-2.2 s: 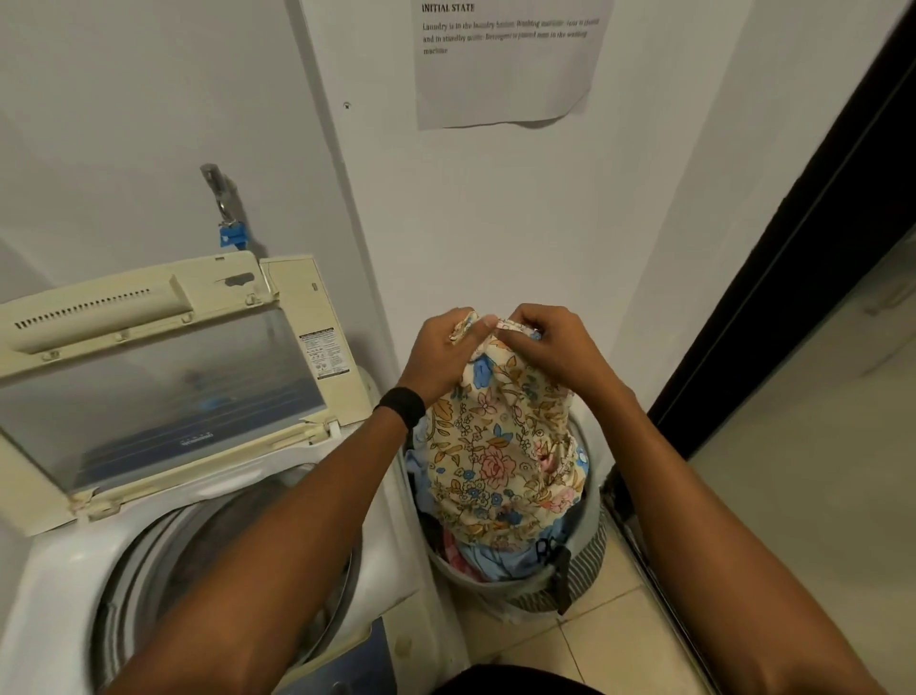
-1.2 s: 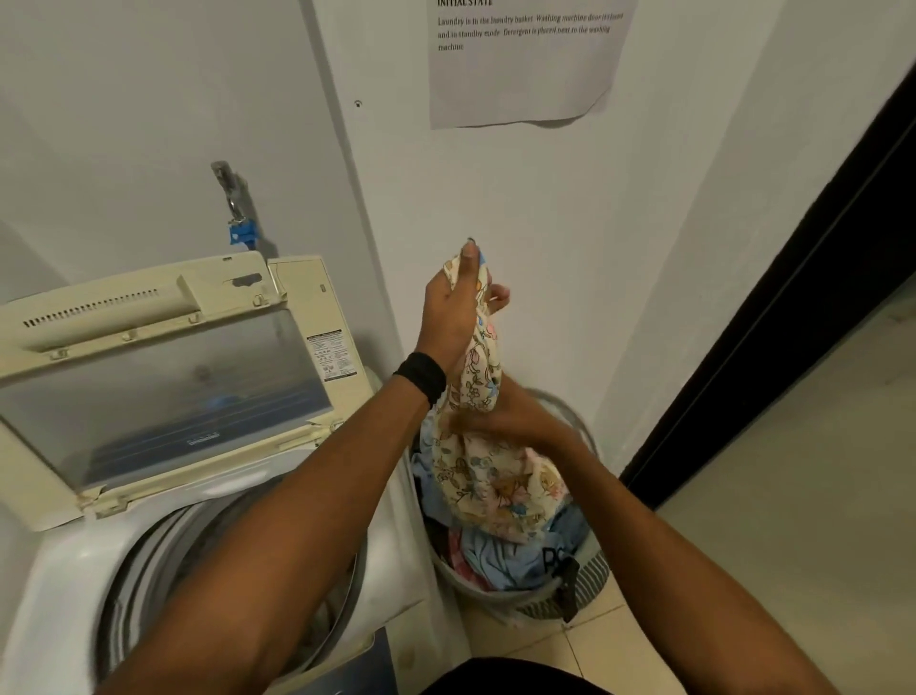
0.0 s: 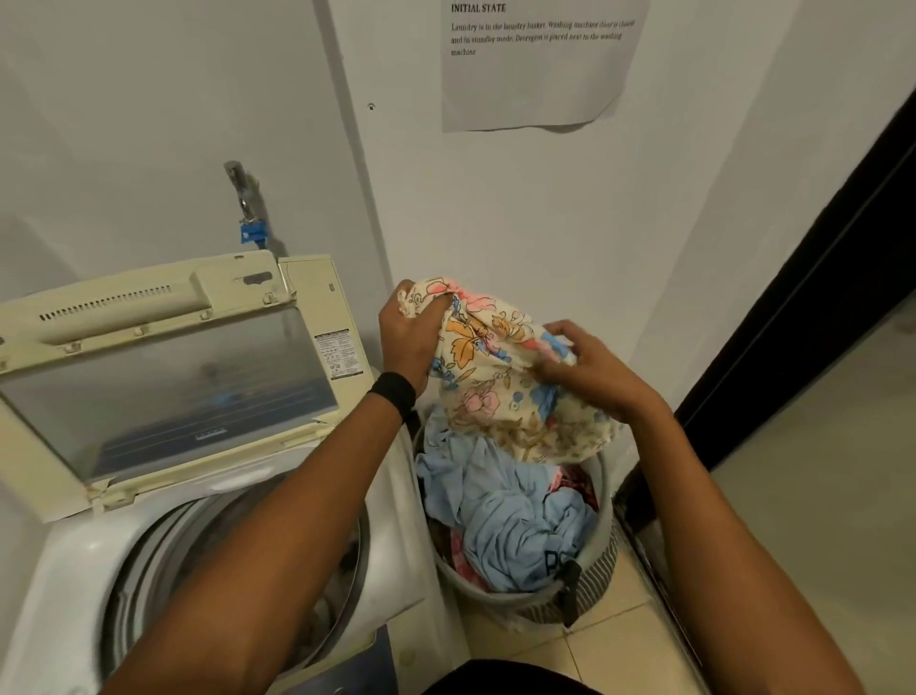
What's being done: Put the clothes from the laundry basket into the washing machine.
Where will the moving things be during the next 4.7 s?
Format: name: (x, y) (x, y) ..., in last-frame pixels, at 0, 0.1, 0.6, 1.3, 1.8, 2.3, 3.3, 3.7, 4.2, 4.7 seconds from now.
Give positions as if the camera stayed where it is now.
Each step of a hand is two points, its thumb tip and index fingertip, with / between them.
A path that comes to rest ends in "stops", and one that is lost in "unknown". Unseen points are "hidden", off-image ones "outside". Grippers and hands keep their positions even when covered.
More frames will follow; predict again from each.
cream floral garment: (498, 370) (507, 353) (383, 362) (261, 595) (280, 587) stops
light blue printed T-shirt: (504, 513) (504, 513) (504, 513) (504, 513) (504, 513) (504, 513) (504, 513) (501, 480) (500, 498) (486, 496)
left hand: (447, 299)/(441, 299) (449, 306)/(430, 298) (335, 346)/(348, 336) (185, 575)/(187, 535) (238, 518)/(248, 486) (373, 469)/(382, 449) (480, 501)/(476, 475) (469, 429)/(462, 451) (500, 461)/(484, 488) (473, 543)/(468, 534)
right hand: (534, 367)/(535, 340) (552, 328)/(566, 301) (375, 373)/(383, 332) (220, 583)/(216, 548) (246, 543)/(245, 521) (412, 479)/(408, 464) (492, 487)/(495, 486) (509, 410)/(511, 419) (530, 458)/(516, 471) (519, 472)/(537, 469)

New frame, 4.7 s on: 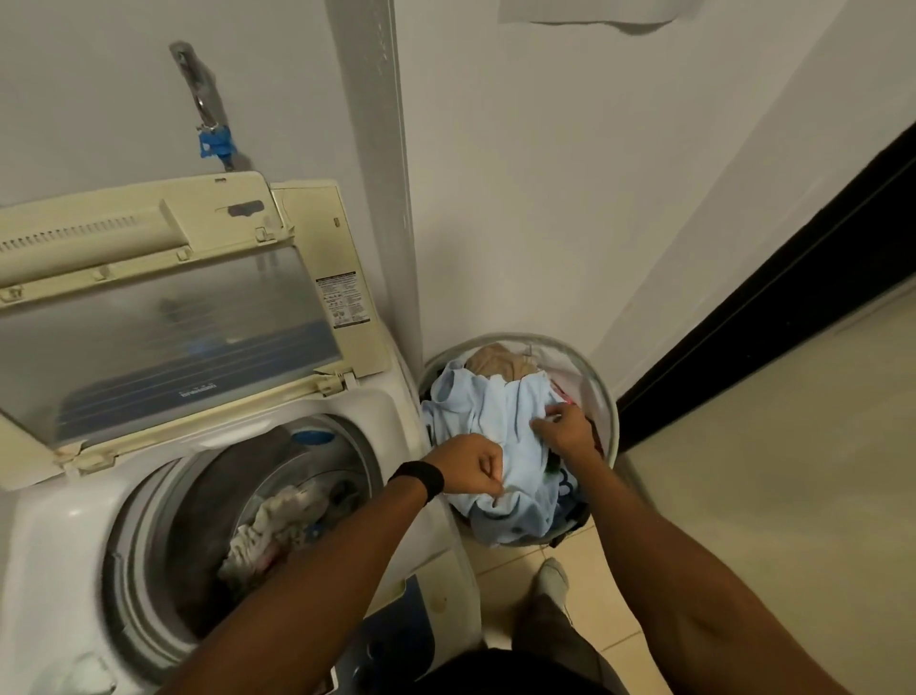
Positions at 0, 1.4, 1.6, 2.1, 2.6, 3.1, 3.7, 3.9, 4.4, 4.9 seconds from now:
light blue printed T-shirt: (501, 444) (516, 418) (518, 434) (527, 415) (520, 400) (542, 414) (521, 405) (518, 408) (516, 399) (528, 406)
left hand: (493, 492)/(489, 484) (504, 275)/(521, 280) (513, 273)/(519, 299) (528, 253)/(495, 273) (479, 228)/(475, 256) (572, 304)/(562, 256) (498, 250)/(510, 232) (476, 254)/(483, 255) (512, 251)/(504, 223) (572, 308)/(550, 252)
right hand: (530, 419)/(546, 415) (531, 299)/(532, 313) (514, 314)/(522, 321) (563, 288)/(567, 305) (539, 358)/(549, 356) (553, 279)/(549, 272) (525, 334)/(541, 332) (570, 284)/(574, 288) (532, 321)/(541, 267) (561, 263)/(553, 248)

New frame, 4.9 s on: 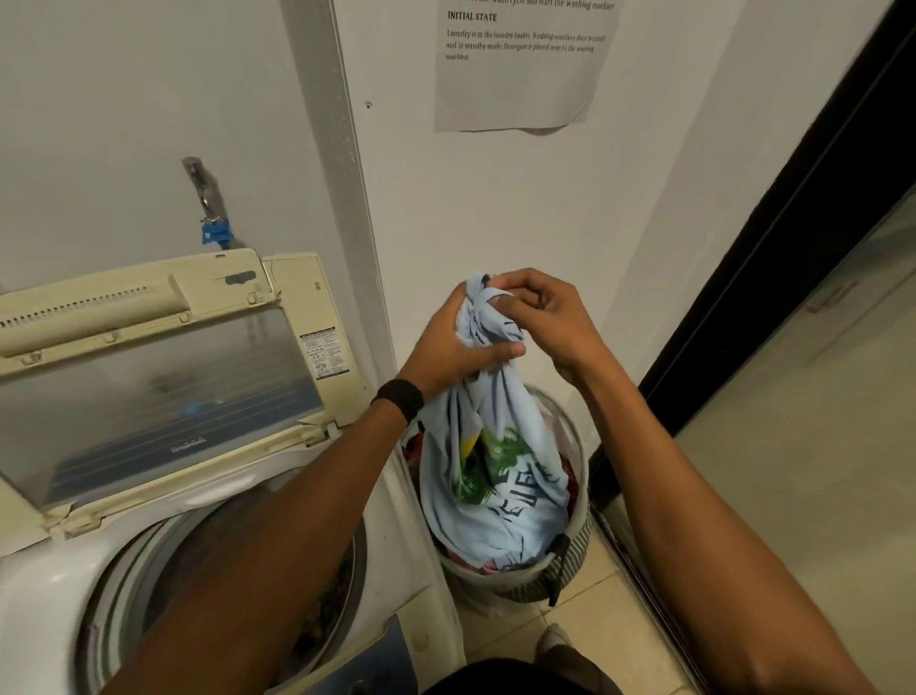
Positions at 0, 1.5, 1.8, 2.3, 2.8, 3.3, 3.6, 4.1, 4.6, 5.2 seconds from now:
light blue printed T-shirt: (490, 430) (467, 369) (478, 313) (476, 340) (472, 326) (271, 447) (221, 524) (258, 586) stops
pink square-patterned garment: hidden (483, 507) (483, 507) (483, 507) (483, 507) (483, 507) (483, 507) (483, 507) (483, 507) (501, 489)
left hand: (515, 339)/(495, 296) (421, 291)/(392, 266) (440, 322)/(411, 295) (467, 296)/(451, 293) (448, 321)/(429, 315) (256, 435)/(211, 430) (183, 517)/(176, 511) (250, 498)/(253, 473) (417, 444)/(420, 429) (474, 509)/(465, 505)
right hand: (501, 302)/(494, 291) (496, 409)/(488, 392) (538, 300)/(549, 290) (488, 362)/(498, 303) (527, 304)/(530, 283) (258, 433)/(257, 390) (199, 503)/(202, 454) (279, 505)/(271, 500) (450, 425)/(439, 417) (523, 462)/(513, 454)

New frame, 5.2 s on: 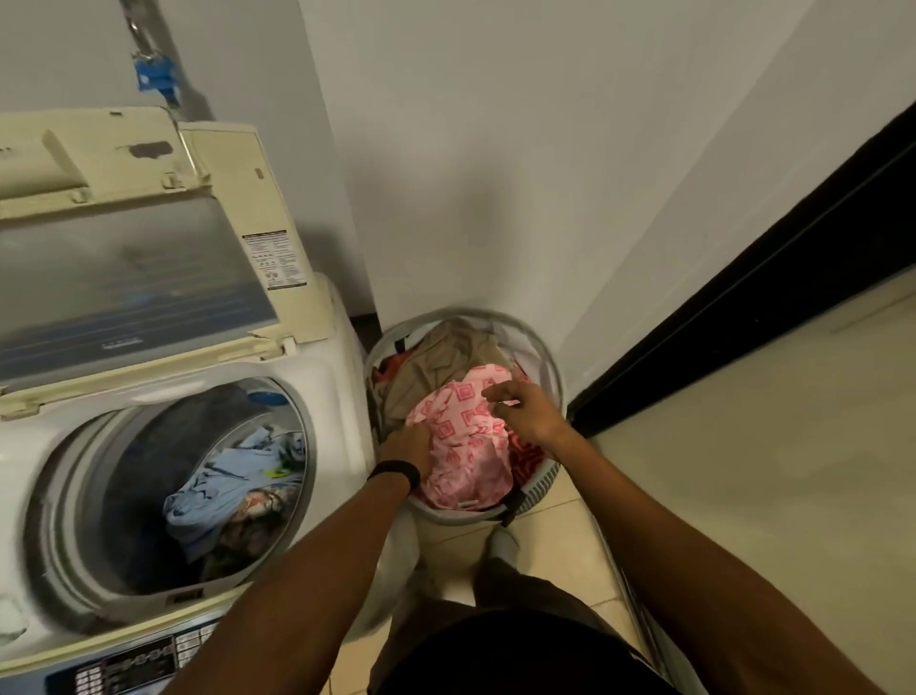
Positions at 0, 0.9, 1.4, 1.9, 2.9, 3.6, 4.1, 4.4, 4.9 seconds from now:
pink square-patterned garment: (465, 437) (449, 414) (470, 372) (465, 378) (458, 370) (501, 336) (505, 273) (480, 265) (397, 246)
left hand: (437, 447)/(430, 439) (448, 264)/(430, 316) (473, 225)/(496, 217) (444, 204)/(422, 241) (447, 178)/(442, 193) (485, 290)/(475, 255) (440, 237)/(425, 224) (482, 237)/(457, 184) (366, 260)/(345, 223)
right hand: (496, 409)/(487, 399) (455, 379)/(460, 353) (485, 257)/(485, 273) (502, 304)/(507, 296) (428, 364)/(445, 319) (475, 271)/(493, 232) (515, 276)/(540, 258) (501, 259)/(476, 234) (420, 262)/(375, 266)

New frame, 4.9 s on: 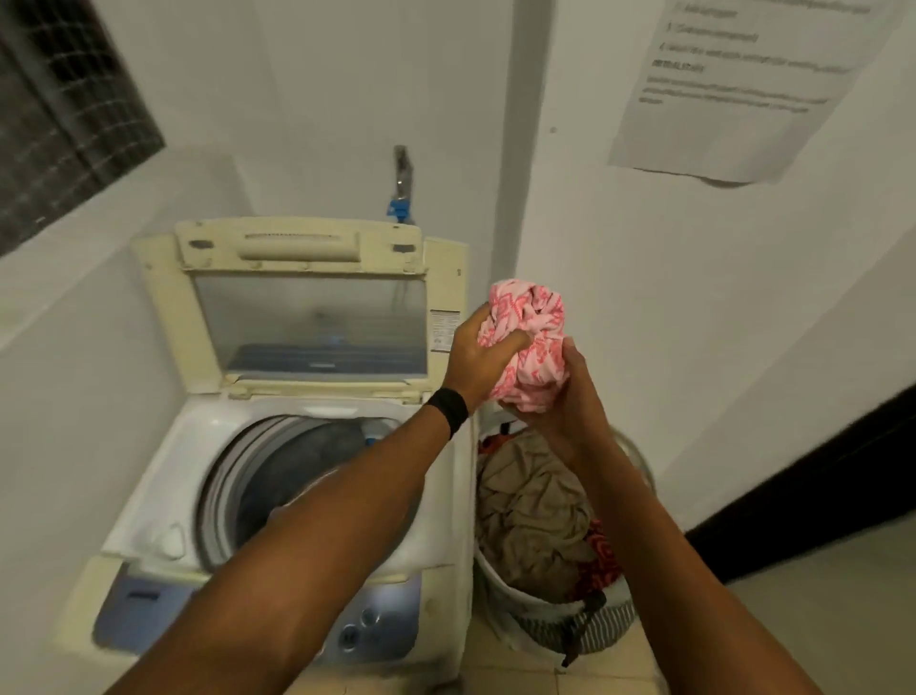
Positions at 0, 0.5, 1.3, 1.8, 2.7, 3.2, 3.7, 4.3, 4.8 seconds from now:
pink square-patterned garment: (525, 344) (378, 396) (360, 542) stops
khaki garment: (532, 513) (532, 513) (532, 513) (532, 513) (549, 497) (558, 489) (562, 477) (555, 494) (559, 480)
left hand: (526, 335)/(516, 310) (357, 366)/(362, 374) (297, 449)/(290, 449) (447, 445)/(448, 451) (552, 461)/(552, 462) (593, 432)/(591, 426) (592, 396)/(563, 401) (583, 402)/(580, 403) (579, 380)/(557, 389)
right hand: (562, 346)/(525, 344) (375, 381)/(382, 381) (302, 442)/(309, 453) (485, 452)/(487, 464) (572, 482)/(575, 482) (593, 417)/(595, 410) (601, 405)/(599, 417) (583, 414)/(579, 407) (601, 430)/(617, 404)

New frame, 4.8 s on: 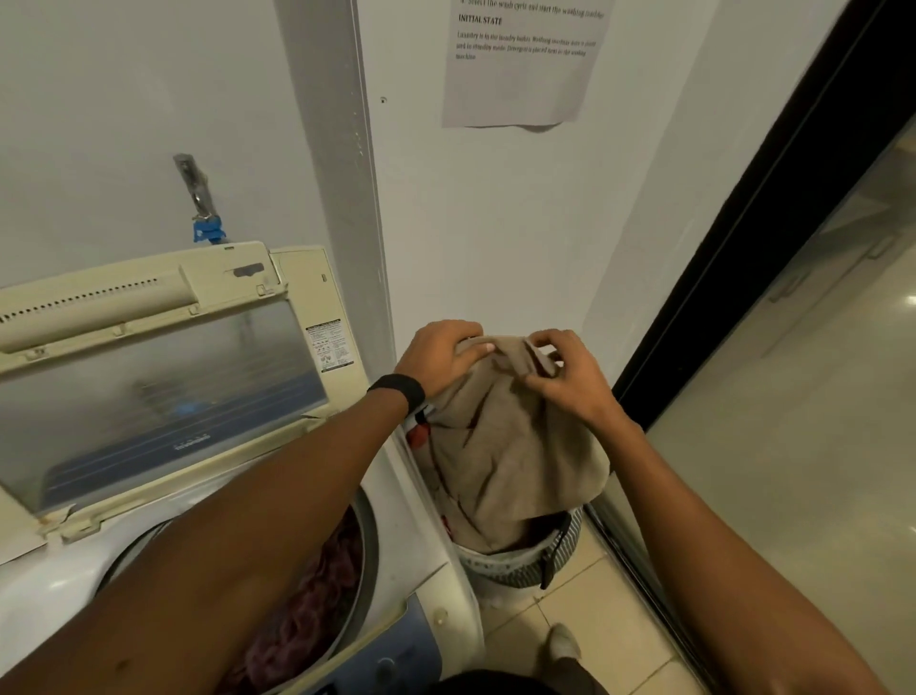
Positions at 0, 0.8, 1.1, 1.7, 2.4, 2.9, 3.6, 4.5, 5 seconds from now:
khaki garment: (508, 437) (514, 424) (511, 418) (498, 431) (503, 434) (500, 438) (507, 440) (501, 440) (500, 428)
left hand: (489, 340)/(472, 357) (434, 327)/(423, 338) (432, 298)/(418, 335) (485, 314)/(483, 338) (483, 312)/(460, 336) (483, 309)/(452, 339) (501, 310)/(478, 344) (486, 302)/(473, 336) (507, 317)/(497, 332)
right hand: (523, 376)/(526, 348) (595, 325)/(585, 332) (576, 338)/(583, 341) (495, 325)/(511, 322) (501, 328)/(502, 342) (480, 345)/(519, 377) (487, 326)/(522, 360) (481, 337)/(524, 366) (504, 315)/(510, 336)

